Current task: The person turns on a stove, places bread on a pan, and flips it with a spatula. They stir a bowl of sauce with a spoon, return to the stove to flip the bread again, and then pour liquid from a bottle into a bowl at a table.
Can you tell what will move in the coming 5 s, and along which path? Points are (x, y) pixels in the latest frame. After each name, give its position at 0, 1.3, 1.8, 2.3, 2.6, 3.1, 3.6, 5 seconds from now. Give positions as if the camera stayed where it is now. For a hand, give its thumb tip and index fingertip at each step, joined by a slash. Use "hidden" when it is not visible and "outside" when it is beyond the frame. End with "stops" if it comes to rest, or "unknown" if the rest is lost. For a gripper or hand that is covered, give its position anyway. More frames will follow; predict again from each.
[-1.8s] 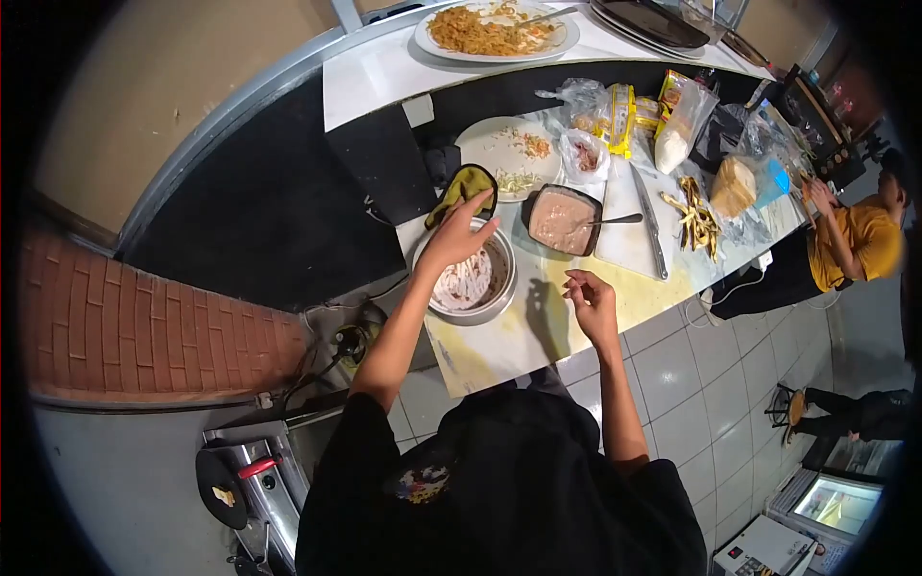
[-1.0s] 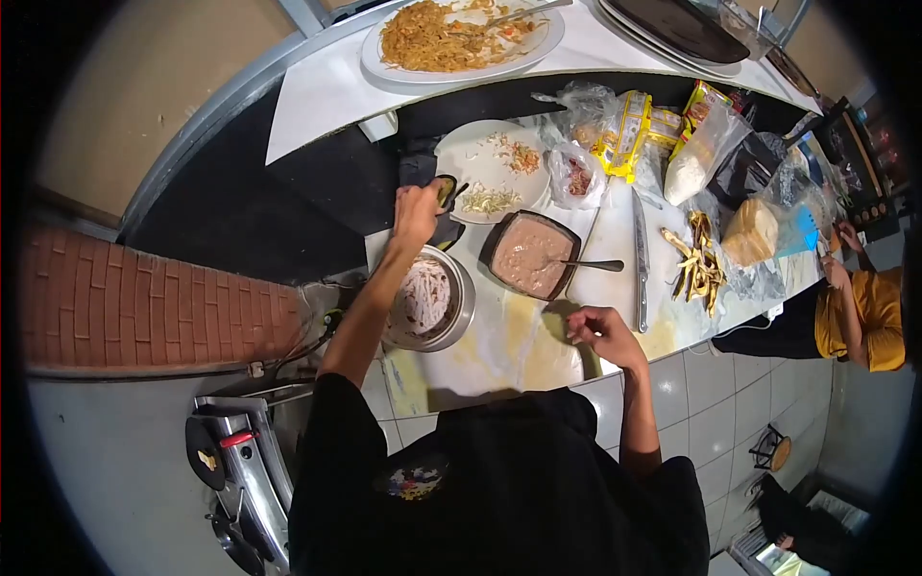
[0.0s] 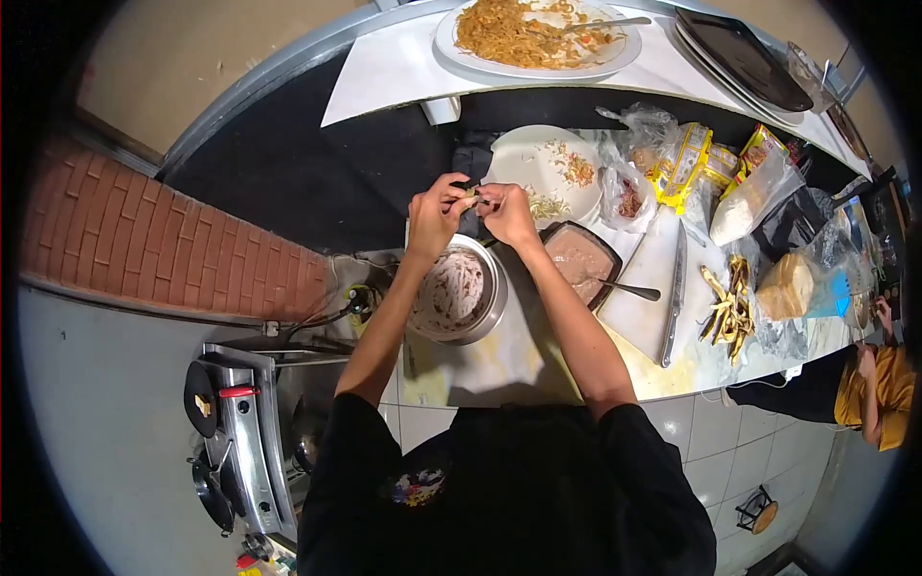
yellow and black cloth: (470, 206) (480, 224) (472, 218) stops
round pot with sauce-smeared white interior: (454, 289) (454, 289) (448, 289) (451, 288) (452, 288) (453, 289) (526, 325) (746, 307)
left hand: (474, 200)/(467, 182) (466, 214)/(465, 207) (444, 203)/(440, 190) (369, 264)/(383, 257) (384, 299)/(401, 291) (392, 321)/(407, 309) (433, 307)/(440, 292) (559, 302)/(543, 266)
right hand: (486, 206)/(478, 191) (517, 144)/(511, 147) (483, 287)/(502, 286) (480, 284)/(487, 295) (475, 296)/(483, 300) (487, 298)/(485, 292) (560, 364)/(573, 348) (754, 339)/(748, 337)

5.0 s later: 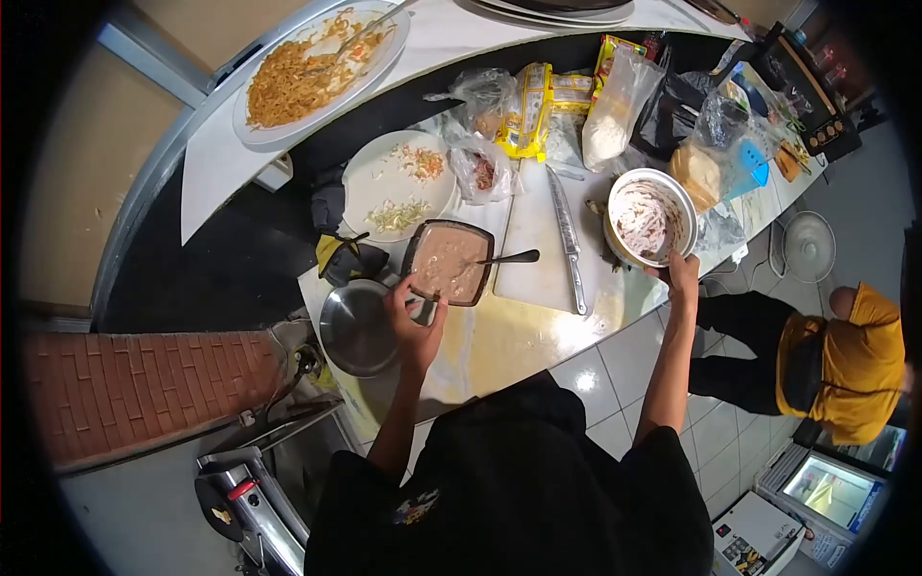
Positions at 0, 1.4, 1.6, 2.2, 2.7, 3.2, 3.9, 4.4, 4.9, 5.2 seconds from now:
dark square bowl of sauce: (448, 262) (469, 252) (467, 250) (463, 248) (459, 247) (461, 250) (464, 251) stops
metal spoon: (501, 259) (515, 243) (507, 242) (511, 259) (505, 244) (510, 246) (501, 256) (498, 238) (508, 233) (509, 233)
left hand: (443, 302)/(413, 276) (494, 294)/(432, 240) (494, 288)/(421, 239) (484, 293)/(417, 232) (475, 297)/(412, 227) (469, 299)/(410, 226) (458, 298)/(415, 234) (451, 286)/(428, 240) (442, 283)/(427, 242) (438, 279)/(425, 243)
right hand: (671, 248)/(665, 247) (527, 237)/(517, 242) (522, 236)/(514, 240) (525, 248)/(513, 259) (519, 243)/(509, 249) (523, 242)/(514, 251) (520, 244)/(510, 254) (507, 236)/(502, 246) (522, 225)/(514, 238) (520, 229)/(513, 243)

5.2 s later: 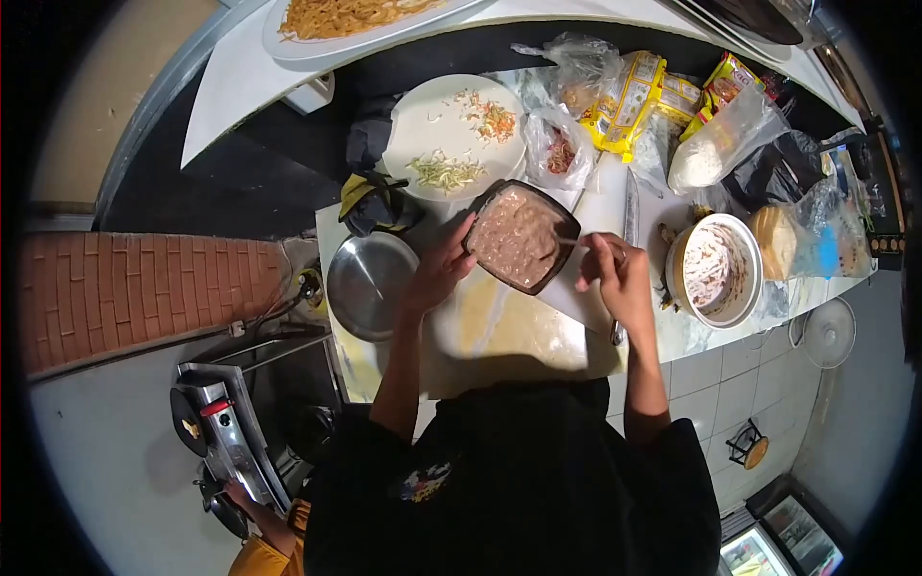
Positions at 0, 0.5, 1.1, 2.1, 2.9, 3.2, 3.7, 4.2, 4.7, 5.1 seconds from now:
dark square bowl of sauce: (521, 238) (522, 235) (511, 258) (507, 254) (505, 244) (504, 242) (504, 246) (505, 247) (507, 248) (512, 251)
metal spoon: (575, 242) (565, 245) (572, 242) (559, 268) (560, 249) (559, 251) (563, 240) (558, 253) (551, 259) (571, 248)
left hand: (476, 262)/(472, 216) (473, 245)/(471, 215) (463, 221)/(466, 210) (481, 298)/(455, 235) (511, 304)/(445, 227) (491, 298)/(442, 224) (483, 304)/(449, 228) (481, 299)/(452, 234) (474, 293)/(459, 235) (465, 273)/(456, 242)
right hand: (590, 243)/(575, 253) (580, 253)/(567, 257) (590, 250)/(570, 255) (571, 269)/(554, 275) (577, 253)/(561, 255) (584, 249)/(564, 251) (587, 240)/(567, 245) (580, 253)/(564, 253) (572, 253)/(556, 259) (595, 242)/(574, 249)

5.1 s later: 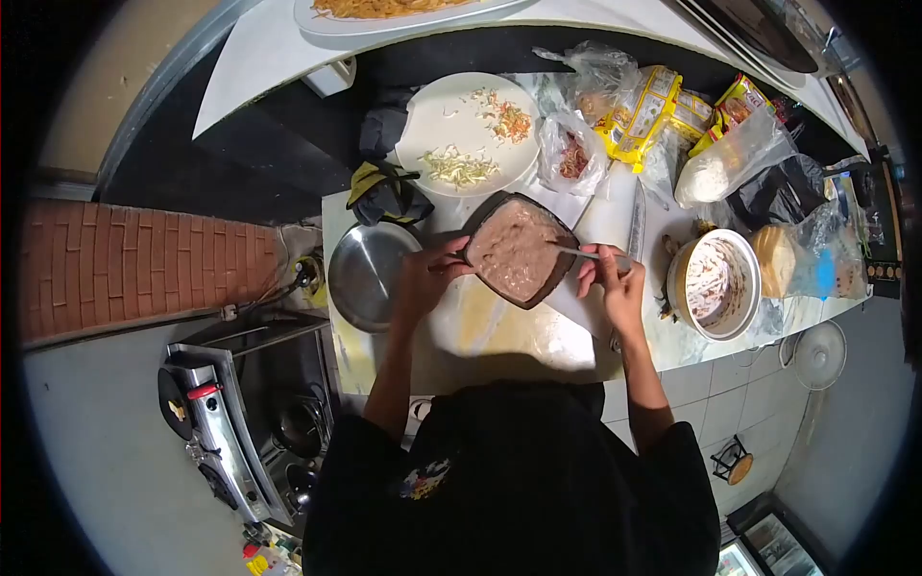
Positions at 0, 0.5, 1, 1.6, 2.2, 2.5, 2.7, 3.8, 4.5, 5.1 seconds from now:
metal spoon: (579, 252) (575, 251) (563, 262) (575, 243) (575, 247) (570, 272) (564, 267) (573, 243) (557, 261) (572, 268)
left hand: (471, 269)/(465, 238) (465, 260)/(464, 242) (470, 260)/(467, 241) (471, 255)/(470, 240) (469, 256)/(469, 242) (469, 255)/(469, 240) (469, 252)/(470, 238) (468, 253)/(469, 237) (472, 244)/(471, 230) (472, 242)/(470, 227)
right hand: (604, 247)/(582, 253) (598, 252)/(580, 257) (593, 254)/(574, 263) (615, 236)/(593, 248) (591, 253)/(578, 251) (594, 262)/(570, 271) (602, 267)/(578, 270) (590, 248)/(576, 252) (568, 268)/(556, 265) (592, 271)/(578, 277)

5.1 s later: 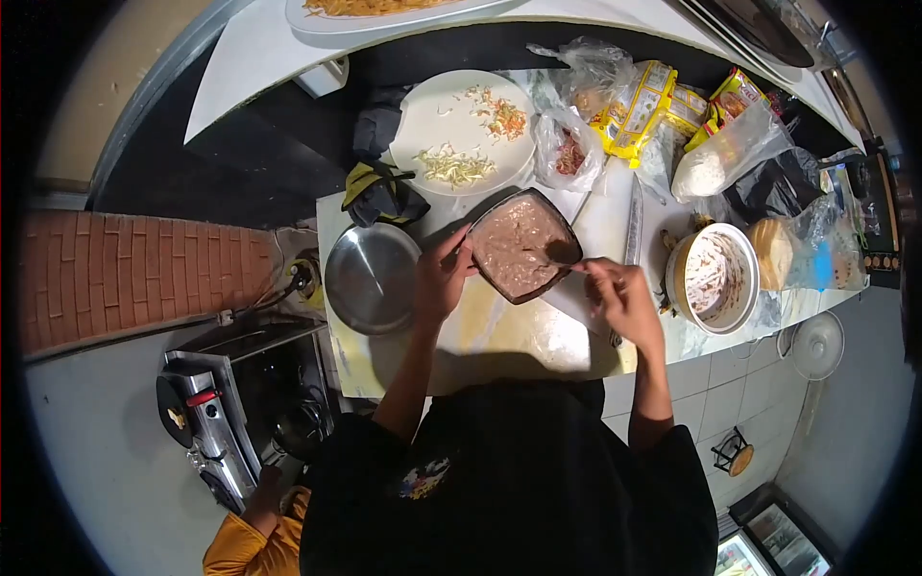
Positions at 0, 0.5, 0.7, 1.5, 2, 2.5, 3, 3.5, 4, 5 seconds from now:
metal spoon: (571, 265) (579, 259) (583, 262) (588, 241) stops
right hand: (591, 269)/(578, 275) (598, 264)/(588, 253) (608, 287)/(619, 249) unknown

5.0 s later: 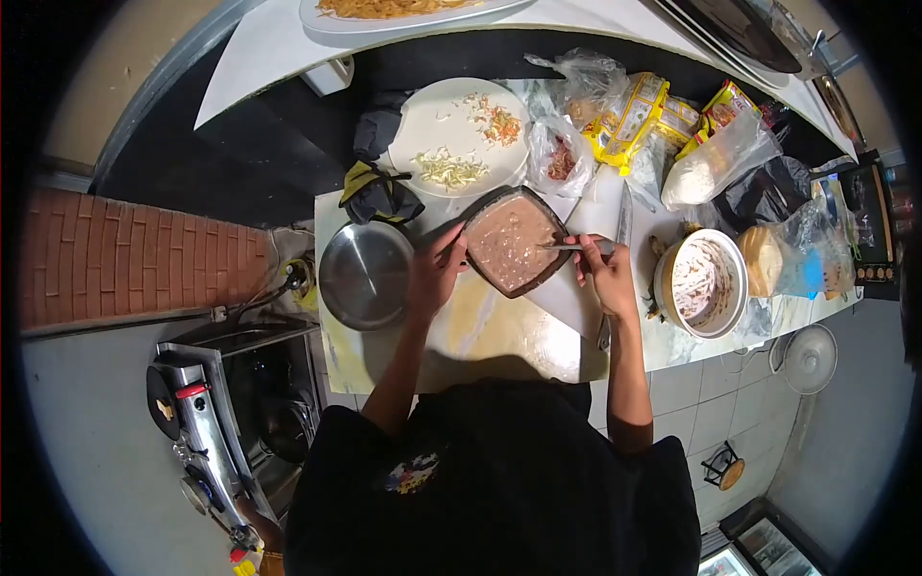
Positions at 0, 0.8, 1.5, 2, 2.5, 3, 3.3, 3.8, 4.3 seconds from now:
right hand: (581, 237)/(568, 246) (600, 256)/(597, 260) (596, 253)/(597, 264) (601, 271)/(601, 256) (621, 274)/(624, 256) (620, 269)/(616, 260) (605, 267)/(617, 270) (598, 265)/(602, 271) (585, 249)/(571, 256)

